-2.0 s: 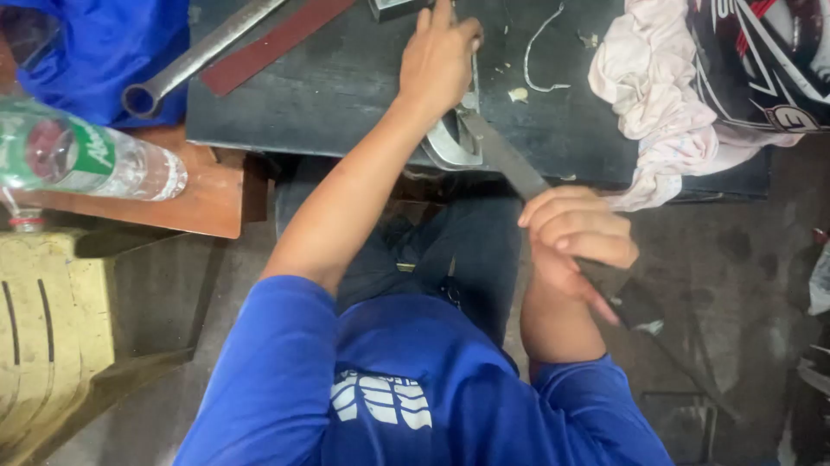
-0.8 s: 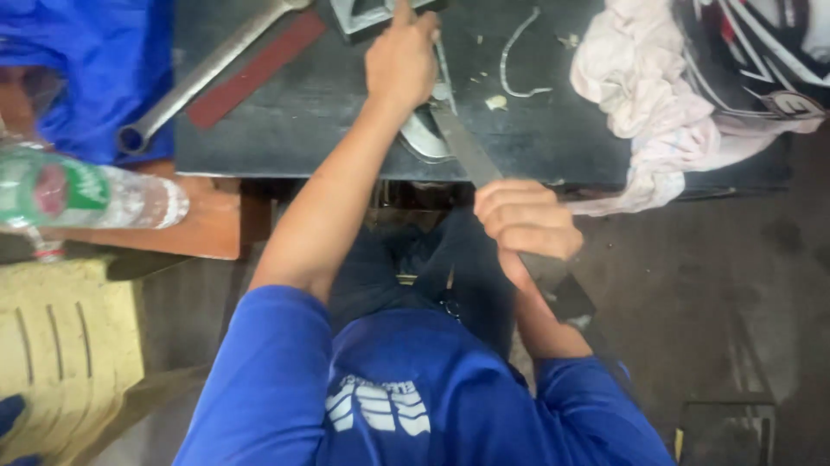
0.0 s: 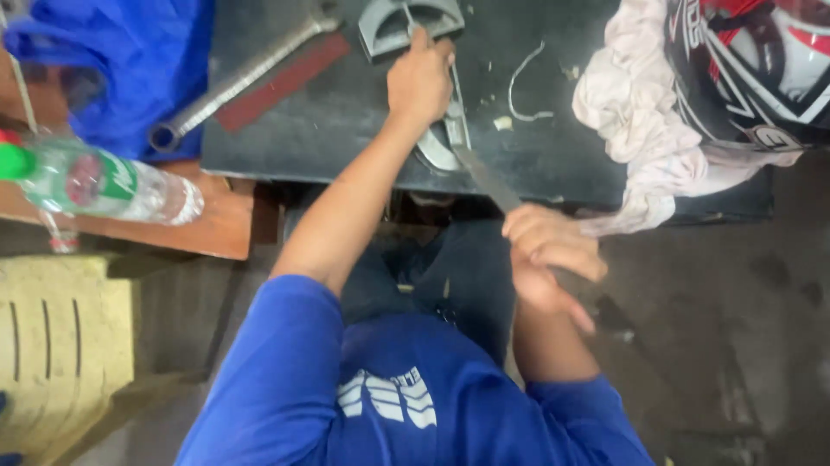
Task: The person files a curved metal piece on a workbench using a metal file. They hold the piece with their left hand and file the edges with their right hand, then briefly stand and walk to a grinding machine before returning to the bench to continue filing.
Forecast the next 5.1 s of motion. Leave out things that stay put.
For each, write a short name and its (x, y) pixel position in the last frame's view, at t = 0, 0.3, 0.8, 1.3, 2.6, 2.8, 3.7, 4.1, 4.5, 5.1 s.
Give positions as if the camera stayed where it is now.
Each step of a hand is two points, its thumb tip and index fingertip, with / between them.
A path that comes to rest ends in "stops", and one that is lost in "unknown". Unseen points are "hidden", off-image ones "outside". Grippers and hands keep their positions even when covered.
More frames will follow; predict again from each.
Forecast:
long flat metal file: (571, 265) (580, 268) (571, 257) (561, 248) (612, 288) (616, 295) (601, 270) (590, 294) (569, 284) (626, 292)
curved cast aluminum piece: (449, 116) (449, 117) (450, 124) (456, 127) (482, 132) (474, 138) (470, 135) (479, 132) (469, 133) (475, 133)
left hand: (447, 60)/(449, 61) (448, 57)/(447, 59) (450, 59)/(452, 62) (449, 64)/(456, 62) (500, 95)/(497, 95) (496, 95)/(498, 93) (488, 89)/(487, 90) (497, 90)/(493, 92) (488, 93)/(487, 94) (497, 96)/(496, 97)
right hand: (580, 330)/(531, 256) (614, 287)/(594, 265) (613, 324)/(561, 260) (605, 317)/(570, 272) (650, 364)/(591, 292) (640, 365)/(589, 294) (622, 351)/(580, 270) (596, 372)/(560, 293) (597, 393)/(564, 315) (640, 366)/(592, 294)

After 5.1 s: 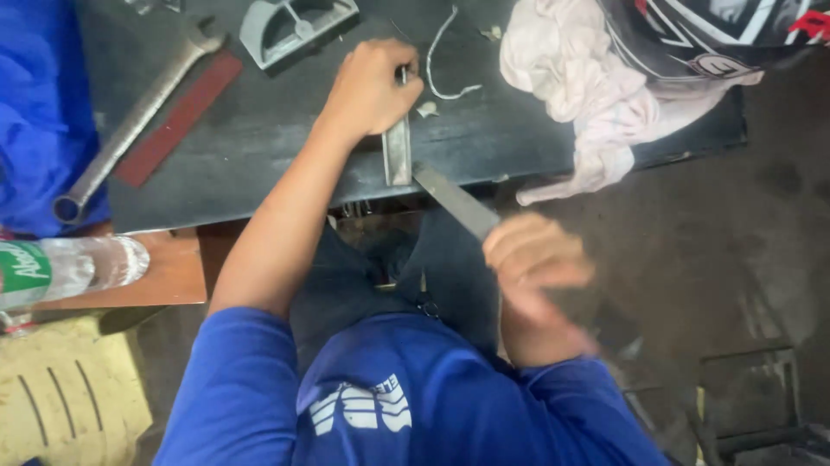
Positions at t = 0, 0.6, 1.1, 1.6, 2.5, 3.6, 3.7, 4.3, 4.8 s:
long flat metal file: (560, 285) (592, 258) (533, 299) (536, 284) (534, 253) (580, 269) (572, 269) (518, 278) (496, 289)
left hand: (409, 84)/(409, 85) (392, 79)/(399, 75) (395, 83)/(398, 86) (399, 83)/(401, 84) (387, 82)/(400, 81) (387, 123)/(380, 82) (377, 118)/(376, 67) (386, 110)/(412, 77) (382, 109)/(410, 75)
right hand: (583, 363)/(525, 293) (621, 321)/(534, 257) (509, 312)/(486, 279) (521, 307)/(490, 261) (562, 306)/(500, 247) (600, 311)/(530, 247) (581, 309)/(520, 251) (476, 267)/(475, 259) (461, 270)/(478, 282)

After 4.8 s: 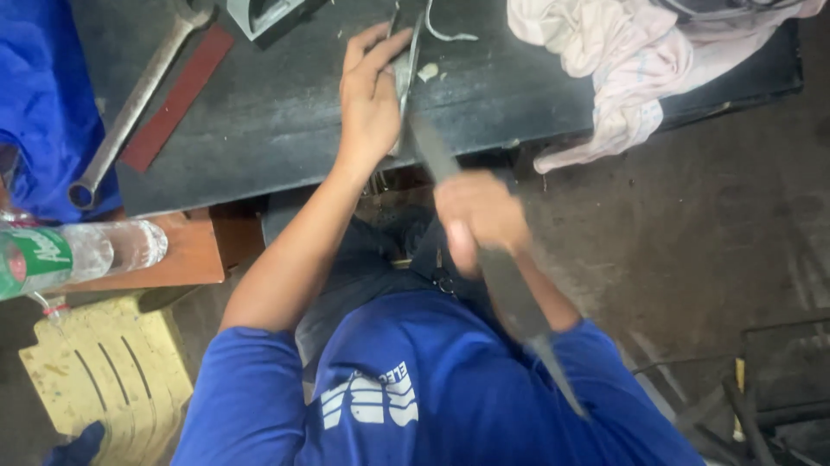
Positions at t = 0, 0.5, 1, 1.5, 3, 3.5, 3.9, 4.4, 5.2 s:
long flat metal file: (495, 259) (498, 301) (543, 264) (516, 248) (485, 246) (556, 178) (594, 166) (564, 41) (632, 75)
curved cast aluminum piece: (403, 83) (395, 79) (392, 82) (397, 79) (382, 74) (382, 68) (370, 107) (397, 129) (402, 98)
left hand: (377, 73)/(404, 32) (370, 72)/(395, 30) (369, 73)/(392, 33) (373, 77)/(396, 32) (353, 70)/(361, 29) (357, 60)/(361, 25) (350, 88)/(367, 63) (361, 110)/(401, 88) (380, 73)/(414, 59)
right hand: (455, 241)/(478, 253) (464, 258)/(486, 270) (498, 231)/(505, 247) (471, 213)/(473, 233) (482, 207)/(454, 224) (540, 163)/(537, 183) (570, 121)/(552, 155) (587, 28)/(560, 48) (574, 85)/(586, 95)

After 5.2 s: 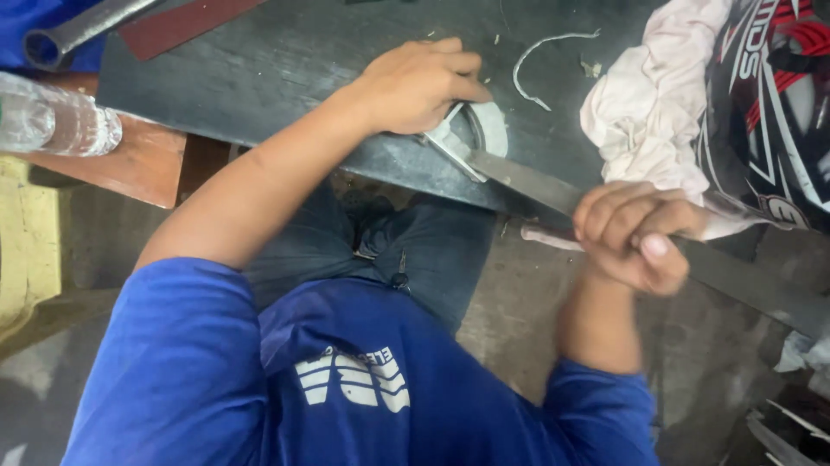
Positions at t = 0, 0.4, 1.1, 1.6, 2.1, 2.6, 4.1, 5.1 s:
long flat metal file: (687, 255) (651, 253) (678, 237) (655, 230) (688, 237) (659, 241) (638, 227) (655, 247)
left hand: (450, 96)/(486, 101) (457, 100)/(486, 99) (457, 94)/(479, 98) (452, 98)/(475, 97) (453, 97)/(474, 97) (456, 96)/(471, 96) stops
right hand: (637, 235)/(637, 243) (619, 238)/(618, 246) (649, 227)/(647, 234) (627, 226)/(621, 241) (641, 220)/(633, 234) (614, 215)/(615, 229) (601, 230)/(617, 226) (610, 239)/(620, 243)

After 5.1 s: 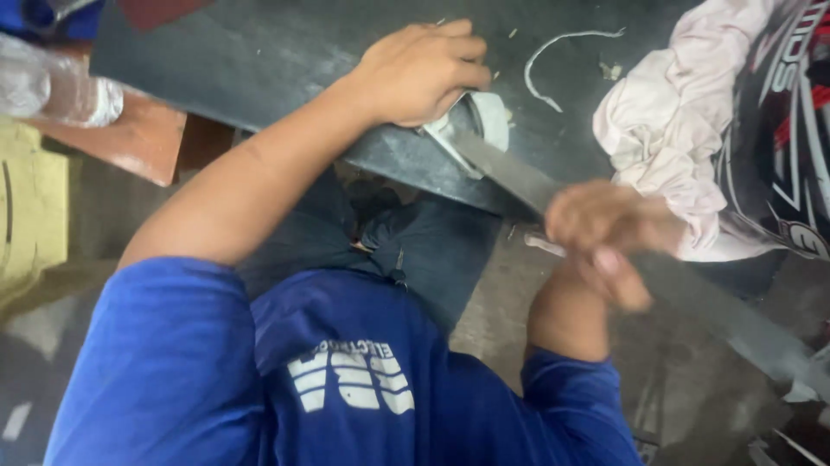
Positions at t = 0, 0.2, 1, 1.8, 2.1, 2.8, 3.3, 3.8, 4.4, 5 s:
long flat metal file: (655, 272) (630, 277) (674, 278) (625, 332) (616, 345) (602, 353) (575, 329) (598, 358) (576, 336) (580, 278)
curved cast aluminum piece: (456, 122) (455, 125) (449, 141) (449, 151) (446, 145) (445, 144) (444, 138) (447, 143) (464, 118) (445, 112)
left hand: (462, 92)/(476, 88) (463, 94)/(474, 88) (458, 101)/(456, 103) (451, 111)/(448, 114) (444, 86)/(458, 92) (447, 85)/(457, 77) (441, 79)/(456, 77) (445, 77)/(459, 77) (498, 44)/(494, 35) (419, 82)/(436, 43)
right hand: (607, 258)/(619, 263) (581, 254)/(598, 262) (651, 280)/(676, 272) (635, 292)/(594, 289) (625, 314)/(615, 322) (579, 302)/(582, 324) (541, 303)/(563, 327) (564, 320)/(587, 348) (564, 287)/(556, 306) (683, 258)/(736, 246)

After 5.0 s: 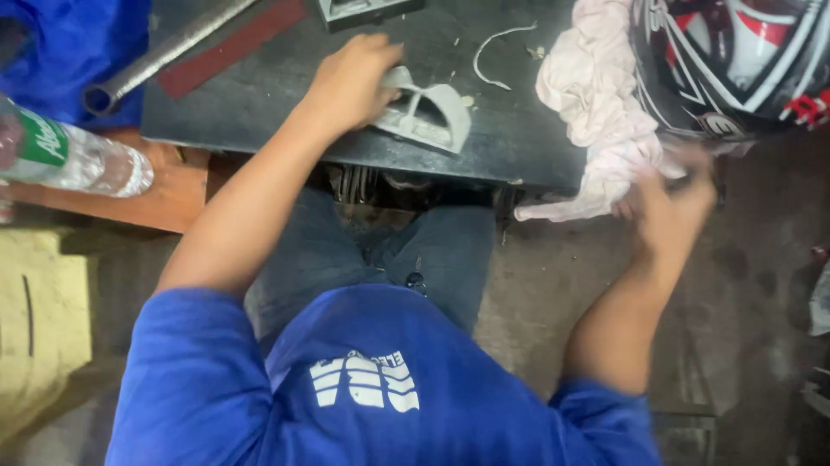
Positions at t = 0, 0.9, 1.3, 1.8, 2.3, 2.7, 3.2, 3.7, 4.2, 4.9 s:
long flat metal file: (551, 170) (539, 115) stops
curved cast aluminum piece: (418, 111) (361, 108) (413, 54) (412, 63) (423, 63) (441, 69) (444, 61) (432, 74) (419, 86) (426, 89)
left hand: (391, 93)/(397, 61) (349, 147)/(309, 54) (340, 68)/(303, 4) (273, 171)/(259, 144) (315, 282)/(316, 258) (332, 214)/(320, 192) (346, 167)/(356, 155) (317, 95)/(314, 63) (378, 111)/(363, 41) (393, 103)/(394, 74)
right hand: (634, 163)/(670, 143) (410, 142)/(424, 68) (431, 91)/(440, 34) (420, 100)/(432, 43) (458, 44)/(465, 59) (484, 39)/(484, 25) (476, 50)/(465, 48) (460, 58)/(453, 55) (446, 95)/(444, 63) (441, 113)/(458, 74)

